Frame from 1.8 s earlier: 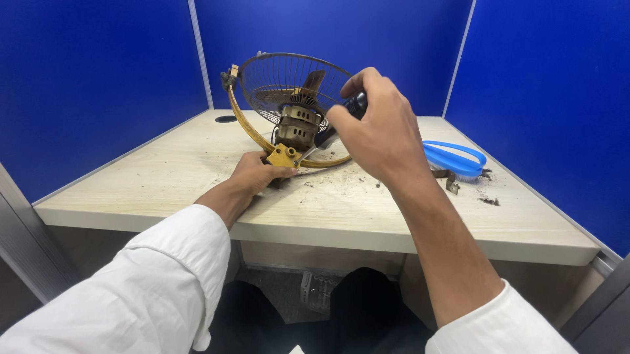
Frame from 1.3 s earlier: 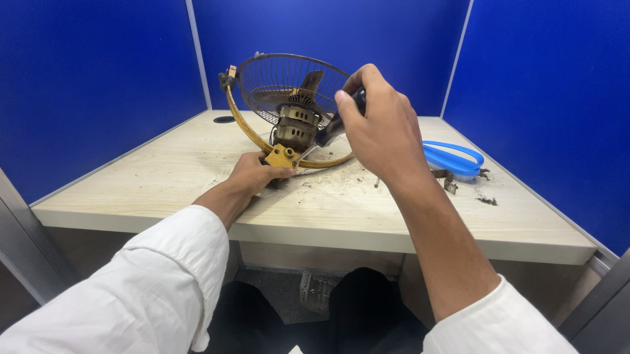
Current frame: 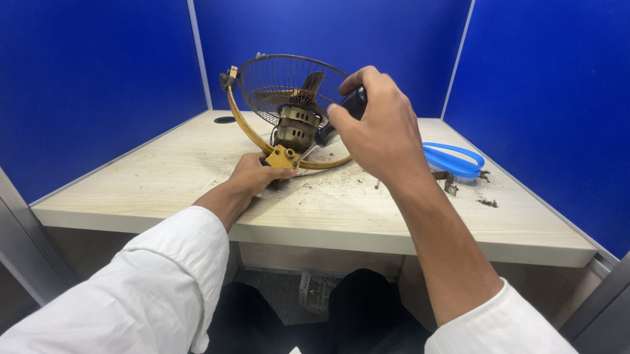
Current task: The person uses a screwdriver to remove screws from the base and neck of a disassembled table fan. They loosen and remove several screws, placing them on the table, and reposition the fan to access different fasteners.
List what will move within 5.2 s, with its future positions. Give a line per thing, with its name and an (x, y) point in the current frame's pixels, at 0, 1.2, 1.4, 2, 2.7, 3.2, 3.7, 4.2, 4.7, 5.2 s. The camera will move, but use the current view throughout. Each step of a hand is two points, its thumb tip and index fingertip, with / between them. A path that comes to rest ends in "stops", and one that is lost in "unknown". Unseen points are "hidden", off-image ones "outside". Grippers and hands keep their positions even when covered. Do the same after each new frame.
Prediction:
right hand: (334, 104)/(344, 88) (337, 108)/(347, 101) (338, 111)/(348, 82) (341, 98)/(349, 100) (331, 95)/(352, 93) (334, 90)/(350, 96) (330, 97)/(343, 80) (333, 93)/(342, 94) (330, 94)/(348, 95) (331, 113)/(355, 92)

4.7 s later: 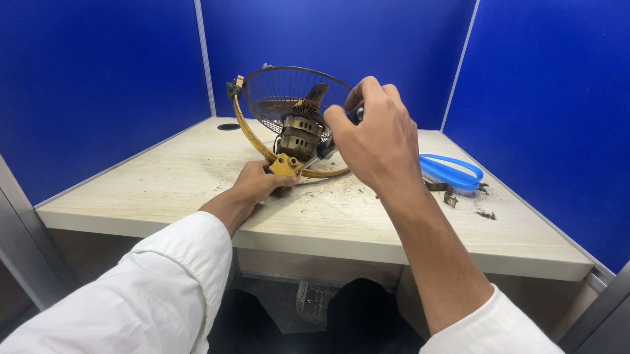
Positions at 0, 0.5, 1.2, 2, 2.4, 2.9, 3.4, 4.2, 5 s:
black-handled screwdriver: (330, 143) (332, 137) (349, 137) (334, 137) stops
right hand: (334, 107)/(351, 108) (334, 124)/(357, 105) (368, 106)/(374, 121) (339, 119)/(360, 128) (349, 127)/(357, 111) (337, 119)/(362, 118) (343, 115)/(368, 125) (348, 117)/(363, 110) (344, 122)/(354, 106)

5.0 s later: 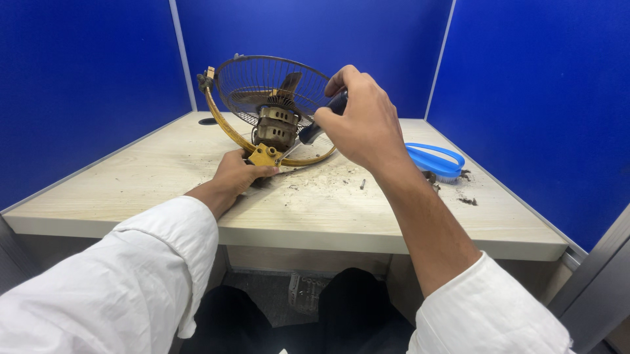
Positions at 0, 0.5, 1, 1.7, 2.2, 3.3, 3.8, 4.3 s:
left hand: (277, 171)/(265, 162) (277, 172)/(266, 163) (278, 171)/(265, 162) (277, 172)/(267, 161) (277, 171)/(268, 161) (277, 167)/(276, 153) stops
right hand: (322, 111)/(332, 93) (321, 108)/(335, 106) (324, 111)/(330, 87) (323, 112)/(332, 91) (322, 105)/(329, 95) (320, 110)/(327, 96) (316, 106)/(327, 86) (309, 105)/(321, 86)

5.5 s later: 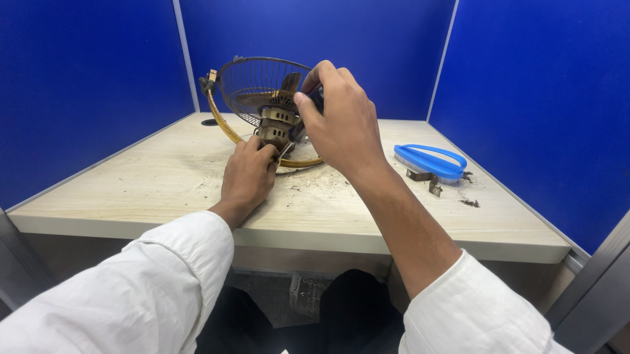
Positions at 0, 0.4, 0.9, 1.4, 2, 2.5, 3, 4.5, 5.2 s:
black-handled screwdriver: (299, 128) (297, 133) (291, 128) (295, 125) (295, 127) (292, 128) (292, 130) (402, 156) (391, 161)
left hand: (276, 164)/(275, 158) (274, 164)/(273, 155) (274, 163)/(269, 153) (273, 168)/(269, 159) (273, 169)/(272, 159) (274, 164)/(270, 155) (274, 162)/(273, 153) (346, 182)/(340, 172) (273, 167)/(260, 163)
right hand: (299, 95)/(310, 90) (297, 109)/(306, 100) (276, 107)/(295, 95) (293, 93)/(314, 112) (298, 106)/(316, 98) (292, 109)/(314, 95) (292, 108)/(314, 111) (441, 140)/(434, 151) (432, 140)/(426, 158)

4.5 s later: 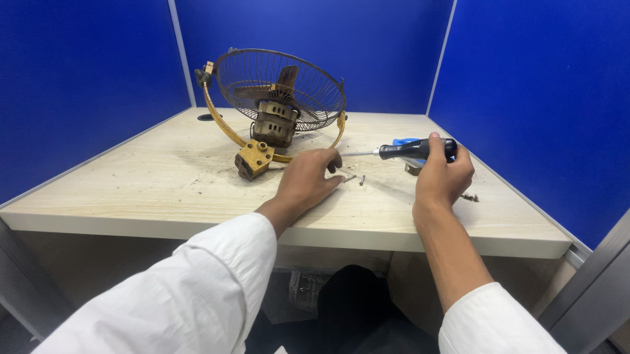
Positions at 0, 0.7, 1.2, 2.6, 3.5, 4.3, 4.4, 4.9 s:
black-handled screwdriver: (398, 151) (387, 156) (382, 159) (358, 178) (343, 184) (346, 187) (346, 187) (354, 186)
left hand: (341, 178)/(335, 168) (267, 163)/(253, 160) (266, 171)/(256, 161) (267, 164)/(255, 157) (262, 153)/(252, 155) (260, 148)/(259, 147) (259, 144)/(258, 144) (228, 119)/(227, 123)
right hand: (436, 135)/(430, 146) (428, 135)/(422, 153) (422, 136)/(415, 152) (385, 165)/(395, 174) (356, 194)/(369, 189) (357, 196)/(370, 192) (358, 196)/(371, 193) (367, 191)/(378, 189)

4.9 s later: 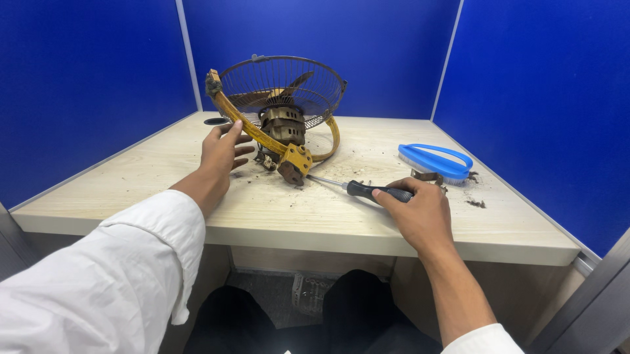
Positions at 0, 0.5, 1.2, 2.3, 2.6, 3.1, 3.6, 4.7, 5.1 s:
black-handled screwdriver: (361, 190) (374, 182) (389, 171) (394, 163) (399, 162) (396, 163) (394, 165) (403, 156) (399, 153)
left hand: (239, 124)/(238, 127) (248, 117)/(241, 118) (232, 119)/(249, 138) (307, 170)/(305, 165) (319, 171)/(316, 174) (331, 164)/(332, 145) (343, 167)/(346, 142) (358, 149)/(344, 145) (358, 150)/(344, 142)
right hand: (374, 195)/(385, 193) (386, 187)/(398, 188) (400, 180)/(412, 181) (406, 174)/(413, 177) (410, 172)/(418, 176) (408, 173)/(416, 175) (404, 174)/(415, 177) (420, 164)/(433, 164) (412, 158)/(428, 155)

